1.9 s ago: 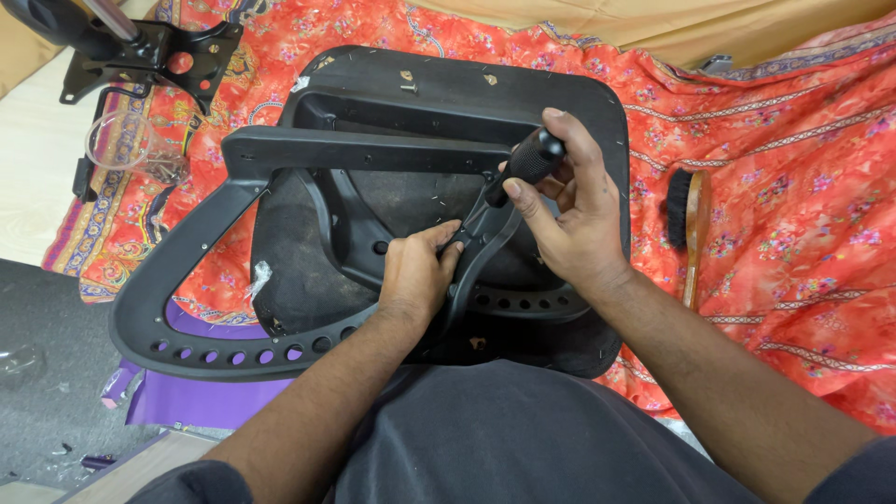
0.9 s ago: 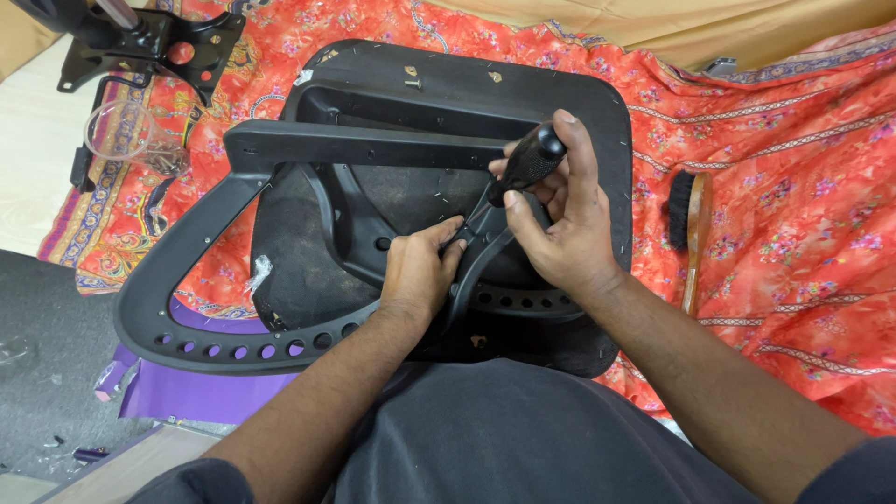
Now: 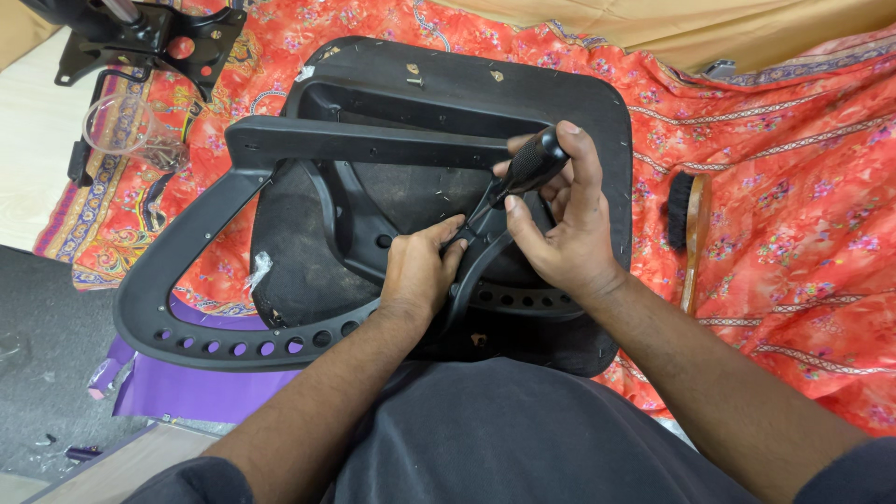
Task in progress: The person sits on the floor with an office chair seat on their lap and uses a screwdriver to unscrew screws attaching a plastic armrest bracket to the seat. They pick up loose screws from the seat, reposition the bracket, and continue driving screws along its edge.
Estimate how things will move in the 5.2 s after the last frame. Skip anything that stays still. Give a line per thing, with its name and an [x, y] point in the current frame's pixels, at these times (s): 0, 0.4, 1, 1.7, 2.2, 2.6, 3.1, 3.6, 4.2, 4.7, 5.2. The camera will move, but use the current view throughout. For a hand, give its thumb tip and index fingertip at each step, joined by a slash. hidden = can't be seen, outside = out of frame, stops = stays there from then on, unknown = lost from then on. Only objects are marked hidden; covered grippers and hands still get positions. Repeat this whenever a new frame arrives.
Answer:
right hand: [513, 206]/[566, 131] [510, 196]/[560, 124] [511, 203]/[565, 136] [518, 191]/[573, 121] [538, 179]/[566, 120] [530, 175]/[561, 124] [547, 183]/[569, 122] [530, 163]/[546, 115] [597, 127]/[544, 118] [582, 126]/[522, 121] [539, 125]/[512, 123]

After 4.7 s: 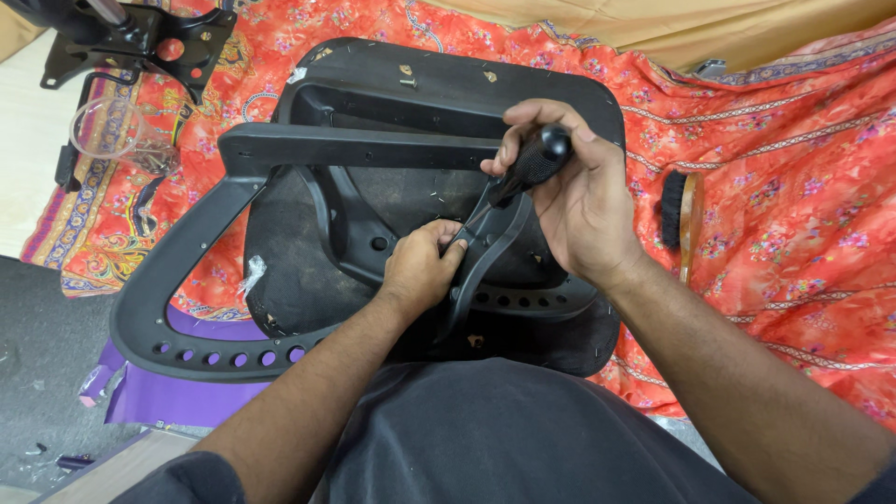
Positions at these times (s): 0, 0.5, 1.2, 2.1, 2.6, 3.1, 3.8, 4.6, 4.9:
black-handled screwdriver: [514, 179] [500, 179] [647, 161] [512, 268] [344, 226] [350, 188] [469, 184] [589, 223] [551, 226]
black plastic armrest with holes: [328, 146] [328, 149] [339, 152] [66, 245] outside outside outside [132, 135] [132, 135]
black plastic armrest with holes: [426, 111] [426, 111] [426, 111] [426, 111] [426, 111] [426, 111] [426, 111] [447, 156] [455, 153]
left hand: [464, 245]/[465, 236] [464, 249]/[463, 237] [463, 245]/[461, 236] [388, 245]/[367, 273] [240, 178]/[221, 199] [279, 219]/[258, 185] [260, 147]/[226, 124] [354, 233]/[364, 241] [352, 236]/[360, 239]
right hand: [577, 128]/[517, 123] [534, 127]/[507, 125] [753, 112]/[744, 117] [467, 177]/[469, 194] [272, 146]/[280, 154] [279, 126]/[291, 133] [467, 65]/[467, 84] [499, 232]/[498, 218] [466, 251]/[472, 245]

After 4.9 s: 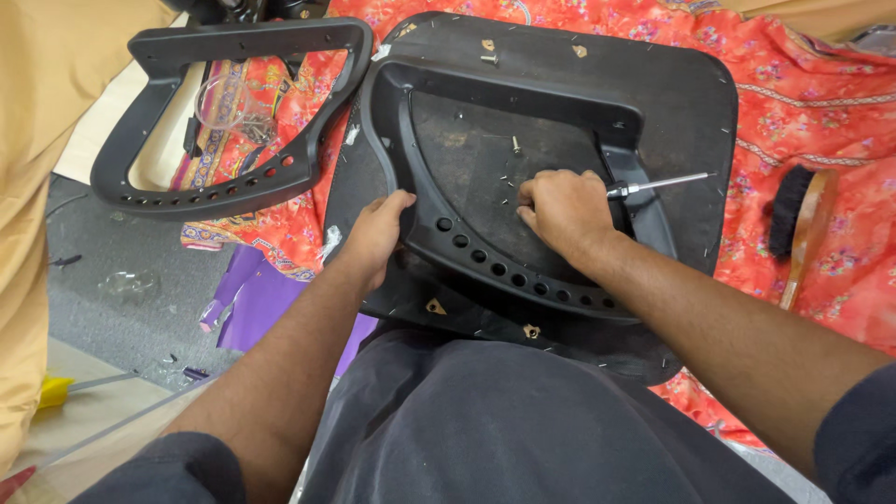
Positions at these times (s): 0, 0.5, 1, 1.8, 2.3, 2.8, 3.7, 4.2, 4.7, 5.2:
black-handled screwdriver: [616, 190] [613, 192] [564, 194] [512, 182] [464, 170] [464, 182] [487, 172] [492, 181] stops
black plastic armrest with holes: [511, 97] [519, 79] [525, 97] [514, 121] [505, 134] [514, 137] [518, 138] [521, 143] stops
small dark screw: [510, 203] [527, 194] [484, 190] [437, 179] [385, 158] [384, 159] [390, 159] [391, 164] stops
left hand: [408, 197]/[416, 203] [423, 211]/[402, 190] [433, 185]/[454, 196] [373, 143]/[411, 158] [344, 142]/[399, 158] [340, 153]/[372, 153] [352, 156]/[388, 159] [360, 162]/[394, 167] stops
right hand: [522, 216]/[529, 210] [530, 200]/[539, 189] [493, 200]/[489, 187] [439, 180]/[444, 174] [389, 161]/[395, 153] [384, 165]/[391, 160] [393, 175]/[394, 162] [397, 183]/[394, 168] [403, 196]/[395, 171] [405, 202]/[395, 174]

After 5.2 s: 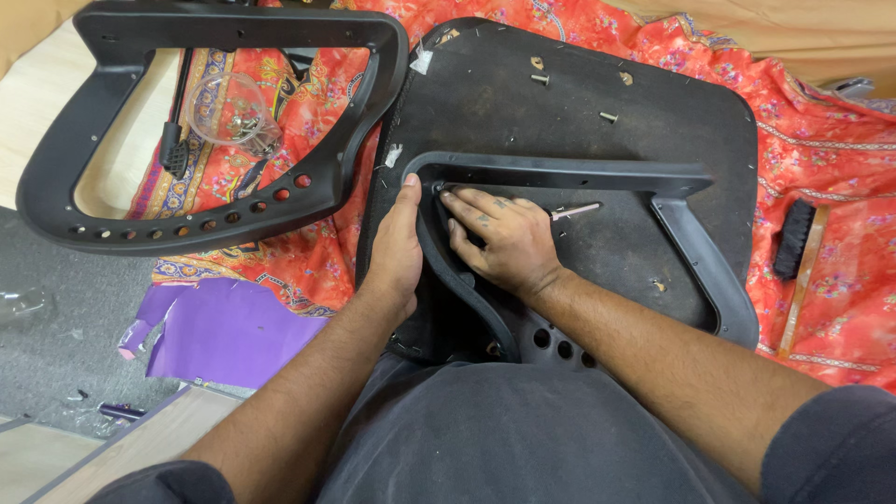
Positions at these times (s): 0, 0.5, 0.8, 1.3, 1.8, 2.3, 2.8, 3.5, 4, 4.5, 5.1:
black-handled screwdriver: [552, 216] [563, 206] [559, 167] [535, 150] [531, 144] [529, 148] [526, 150] [563, 181] [515, 167] [520, 164] [513, 158]
black plastic armrest with holes: [566, 174] [544, 167] [552, 156] [553, 170] [551, 170] [547, 171] [548, 166] [533, 163] [541, 164] stops
small dark screw: [440, 192] [439, 180] [439, 180] [444, 170] [443, 169] [445, 171] [443, 166] [438, 178] [434, 187] [435, 181] [432, 177]
left hand: [408, 180]/[429, 187] [405, 172]/[444, 196] [412, 152]/[445, 182] [413, 155]/[452, 189] [412, 156]/[449, 188] [440, 183]/[438, 194] [443, 170]/[438, 183] [425, 180]/[425, 186] [424, 182]/[420, 191] [423, 180]/[416, 193] [425, 182]/[410, 191]
right hand: [452, 225]/[445, 195] [540, 209]/[544, 173] [583, 162]/[628, 124] [556, 142]/[602, 100] [551, 132]/[596, 90] [548, 138]/[591, 99] [541, 147]/[582, 107] [560, 156]/[594, 118] [533, 163]/[563, 125] [536, 161]/[570, 126] [527, 152]/[558, 118]

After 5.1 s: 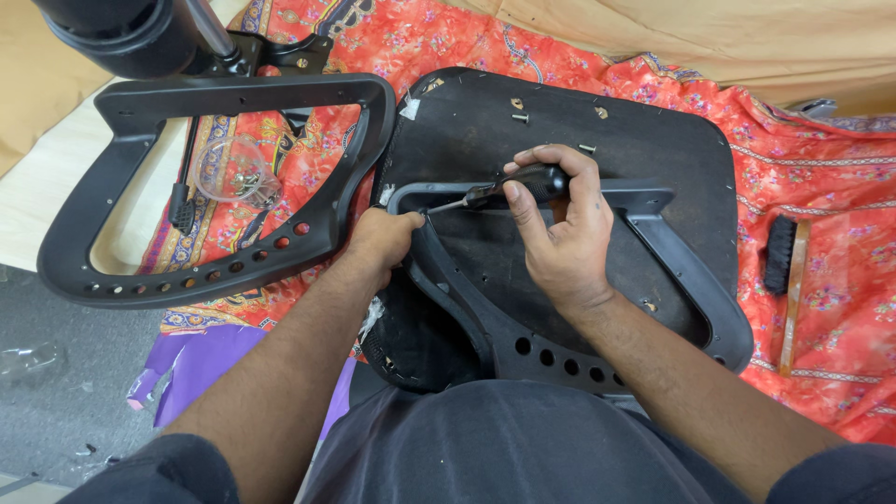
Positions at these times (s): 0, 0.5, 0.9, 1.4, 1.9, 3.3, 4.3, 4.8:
black-handled screwdriver: [497, 193] [488, 190] [459, 168] [434, 159] [417, 164] [394, 177] [421, 149] [434, 144]
left hand: [421, 216]/[407, 225] [420, 215]/[406, 223] [421, 223]/[428, 227] [407, 223]/[435, 223] [388, 193]/[425, 210] [378, 188]/[424, 205] stops
right hand: [510, 187]/[536, 155] [493, 186]/[519, 147] [441, 182]/[449, 109] [430, 157]/[426, 102] [429, 149]/[400, 109] [385, 149]/[364, 160] [428, 96]/[403, 111] [459, 81]/[414, 118]

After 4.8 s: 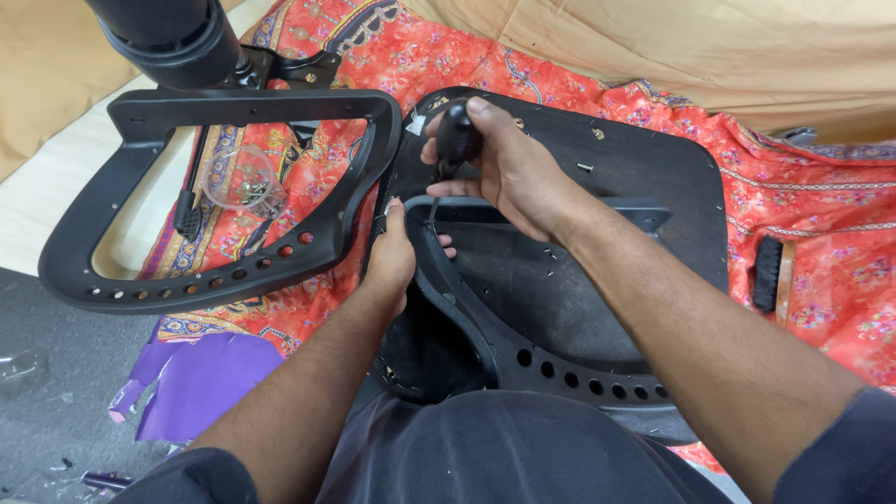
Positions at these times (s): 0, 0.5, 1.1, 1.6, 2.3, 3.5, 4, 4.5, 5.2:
black-handled screwdriver: [451, 157] [449, 156] [431, 166] [451, 164] [447, 178] [449, 179] [449, 181] [456, 174] [456, 181]
black plastic armrest with holes: [538, 214] [539, 215] [537, 214] [542, 213] [540, 218] [545, 217] [544, 215] [543, 215] [557, 214]
left hand: [392, 199]/[435, 220] [393, 199]/[434, 219] [394, 196]/[434, 224] [431, 230]/[396, 182] [508, 324]/[444, 246] stops
right hand: [477, 99]/[433, 132] [478, 97]/[420, 126] [445, 116]/[418, 141] [473, 117]/[443, 134] [457, 135]/[443, 149] [459, 135]/[433, 151] [455, 140]/[435, 156] [482, 133]/[444, 155] [473, 143]/[444, 158]

